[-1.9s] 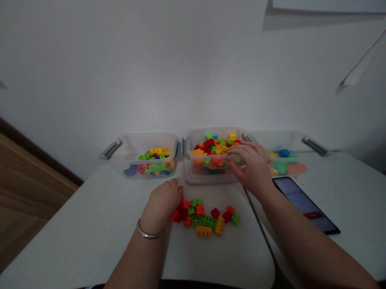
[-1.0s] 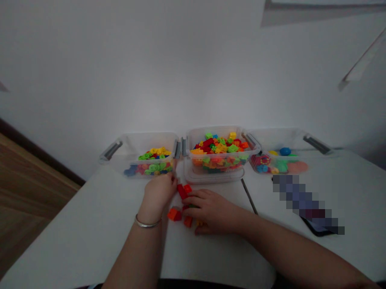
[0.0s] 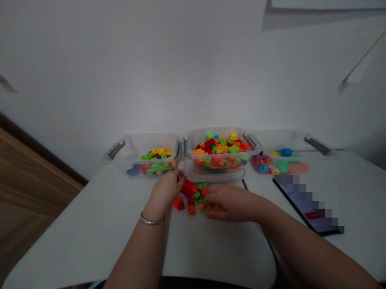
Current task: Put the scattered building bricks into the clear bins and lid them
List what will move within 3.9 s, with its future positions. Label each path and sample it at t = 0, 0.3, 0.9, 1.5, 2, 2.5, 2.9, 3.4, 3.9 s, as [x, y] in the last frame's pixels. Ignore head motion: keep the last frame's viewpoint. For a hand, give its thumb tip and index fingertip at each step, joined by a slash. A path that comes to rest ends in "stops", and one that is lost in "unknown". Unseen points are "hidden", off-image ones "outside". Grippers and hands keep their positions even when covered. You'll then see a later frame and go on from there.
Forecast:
small green brick: hidden hidden [237, 207] [228, 190] [232, 173] [239, 147] [231, 148] stops
small red brick: [223, 192] [219, 185] stops
long yellow brick: [225, 207] [227, 210] [216, 195] stops
small red brick: [215, 193] [214, 191] [210, 187] stops
left hand: [183, 177]/[183, 179] [183, 178]/[183, 179] [183, 180]/[182, 181] [184, 184]/[184, 185] stops
right hand: [209, 217]/[207, 211] [234, 214]/[223, 208] [243, 216]/[232, 200] [227, 193]/[228, 187] [227, 191]/[226, 189] [237, 153]/[241, 146] [234, 149]/[235, 147] [233, 158]/[232, 156] [236, 189]/[231, 182]

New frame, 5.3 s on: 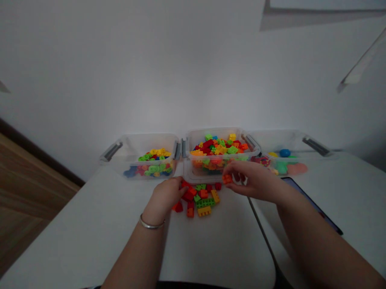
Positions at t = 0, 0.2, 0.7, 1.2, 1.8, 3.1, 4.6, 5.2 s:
small orange brick: [227, 178] [238, 158] hidden hidden hidden hidden hidden hidden
small red brick: [218, 186] [218, 186] [218, 186] [218, 186] hidden [240, 144] hidden hidden
right hand: [228, 183]/[225, 179] [236, 162]/[234, 155] [226, 158]/[223, 148] [226, 165]/[222, 161] [220, 185]/[219, 187] [244, 149]/[241, 140] [219, 198]/[217, 196] [221, 195]/[215, 191]

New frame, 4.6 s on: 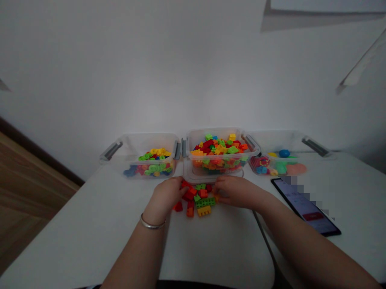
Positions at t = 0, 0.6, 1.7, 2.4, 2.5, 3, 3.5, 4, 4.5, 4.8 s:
long yellow brick: [216, 197] [215, 196] [217, 197] [230, 137] [222, 140] [221, 149] stops
small red brick: [209, 188] [209, 188] [209, 188] [209, 188] [209, 188] [209, 188] [210, 186] [212, 185] [214, 183] [249, 143]
right hand: [219, 198]/[216, 196] [221, 195]/[215, 191] [222, 194]/[221, 195] [234, 142]/[232, 142] [228, 143]/[227, 144] [228, 153]/[223, 149] [214, 190]/[211, 193] [213, 188]/[213, 188] [217, 184]/[217, 181] [245, 149]/[243, 142]

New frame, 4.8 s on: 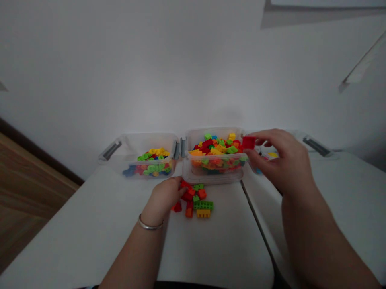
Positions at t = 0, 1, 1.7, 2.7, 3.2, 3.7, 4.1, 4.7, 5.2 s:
small red brick: [249, 143] [226, 151] stops
small orange brick: [202, 194] [202, 194] [202, 194] [213, 170] [219, 152] [225, 137] stops
small green brick: [201, 187] [201, 187] [201, 187] [201, 187] [201, 187] [201, 187] [202, 188] [213, 189] [215, 192]
right hand: [245, 149]/[242, 142] [232, 150]/[227, 146] [204, 194]/[205, 192] [219, 172]/[216, 167] [236, 145]/[237, 133] [234, 150]/[231, 143] [208, 188]/[203, 189] [215, 183]/[215, 186] [217, 188]/[216, 188]

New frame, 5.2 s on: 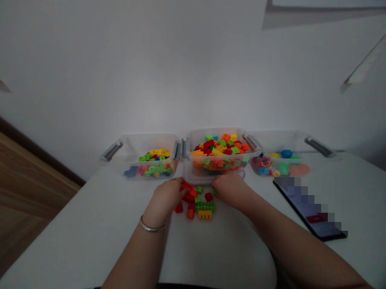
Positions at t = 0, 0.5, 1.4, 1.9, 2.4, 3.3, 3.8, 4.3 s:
small green brick: [216, 193] [220, 174] [230, 143] [230, 143] [230, 143] [230, 143] hidden hidden
small red brick: [209, 197] [209, 197] [209, 197] [209, 197] [208, 197] [216, 179] [239, 141] hidden
right hand: [219, 189]/[217, 189] [223, 178]/[216, 172] [240, 145]/[237, 138] [214, 186]/[209, 182] [212, 200]/[206, 200] [220, 181]/[215, 179] [241, 144]/[240, 137] unknown

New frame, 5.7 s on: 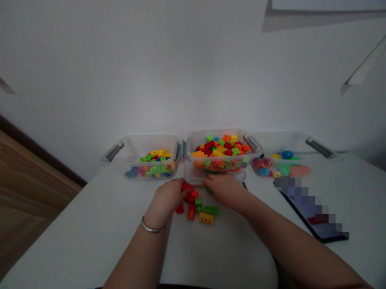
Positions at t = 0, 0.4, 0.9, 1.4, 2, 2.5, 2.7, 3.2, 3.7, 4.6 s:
small green brick: [209, 190] [210, 194] [247, 145] [247, 145] [247, 152] [247, 152] [247, 152] [247, 152] [247, 152] hidden
small orange brick: [195, 194] [195, 194] [195, 194] [195, 194] [195, 194] [200, 196] [200, 196] [213, 192] [209, 194] [245, 144]
right hand: [211, 188]/[209, 188] [214, 192]/[212, 193] [242, 150]/[242, 141] [246, 149]/[246, 142] [217, 174]/[212, 171] [202, 196]/[205, 193] [203, 197]/[206, 195] [217, 191]/[211, 191] [212, 194]/[207, 198] [246, 144]/[246, 140]

